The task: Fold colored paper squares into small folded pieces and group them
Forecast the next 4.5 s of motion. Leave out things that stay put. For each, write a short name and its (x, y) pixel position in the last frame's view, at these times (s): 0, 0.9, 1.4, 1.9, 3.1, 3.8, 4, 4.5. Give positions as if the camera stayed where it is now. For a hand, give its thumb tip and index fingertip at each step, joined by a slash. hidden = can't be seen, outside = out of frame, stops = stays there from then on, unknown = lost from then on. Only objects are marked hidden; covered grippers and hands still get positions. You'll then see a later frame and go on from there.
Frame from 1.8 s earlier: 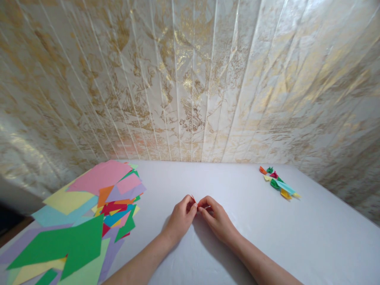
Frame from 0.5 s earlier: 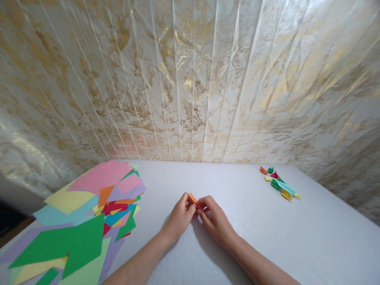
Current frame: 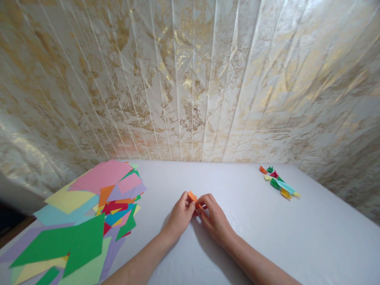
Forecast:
small orange folded paper: (194, 199) (197, 203) (200, 203) (199, 204) (199, 205) (197, 201) stops
right hand: (201, 209)/(197, 209) (202, 208)/(199, 207) (204, 206)/(203, 204) (203, 205)/(203, 204) (202, 203)/(202, 205) (202, 205)/(203, 210) (201, 206)/(202, 211) (200, 208)/(201, 214)

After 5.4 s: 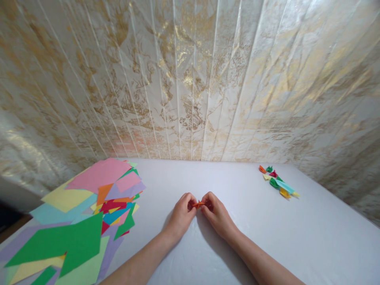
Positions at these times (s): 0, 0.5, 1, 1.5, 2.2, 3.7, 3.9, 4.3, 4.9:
left hand: (195, 207)/(196, 207) (193, 208)/(199, 207) (193, 208)/(199, 206) (194, 207)/(202, 209) (196, 205)/(201, 206) (196, 201)/(197, 200) (199, 201)/(200, 205) (200, 200)/(199, 206) (198, 198)/(196, 203)
right hand: (204, 206)/(203, 206) (206, 207)/(203, 208) (206, 209)/(202, 206) (203, 201)/(204, 207) (204, 202)/(204, 206) (201, 200)/(202, 206) (203, 199)/(203, 208) (201, 201)/(202, 210) (200, 201)/(201, 211)

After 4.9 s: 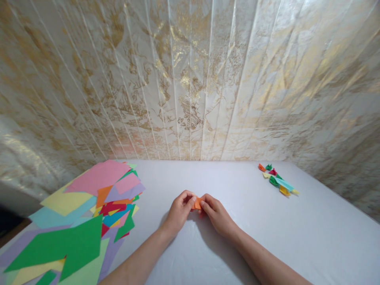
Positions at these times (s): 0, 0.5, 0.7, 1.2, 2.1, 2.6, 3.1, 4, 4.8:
small orange folded paper: (197, 203) (194, 201) (196, 203) (196, 203) (198, 200) (199, 199) (201, 206) (201, 210) (200, 210)
left hand: (198, 197)/(196, 203) (194, 195)/(192, 202) (197, 198)/(197, 204) (199, 199)/(198, 205) (200, 204)/(197, 208) (197, 198)/(195, 207) (193, 212)/(202, 206) (196, 208)/(197, 212) (192, 207)/(195, 210)
right hand: (200, 201)/(201, 211) (199, 203)/(200, 207) (199, 204)/(200, 207) (198, 203)/(200, 208) (202, 198)/(205, 203) (204, 198)/(204, 205) (208, 204)/(208, 210) (206, 207)/(205, 212) (208, 204)/(207, 209)

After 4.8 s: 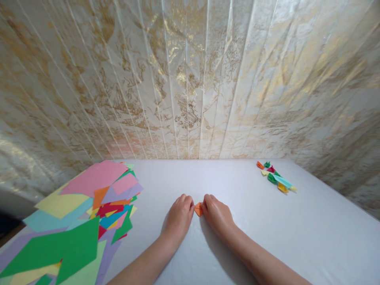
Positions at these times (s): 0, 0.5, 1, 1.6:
left hand: (191, 206)/(193, 210) (192, 207)/(195, 208) (195, 217)/(202, 208) (198, 220)/(204, 206)

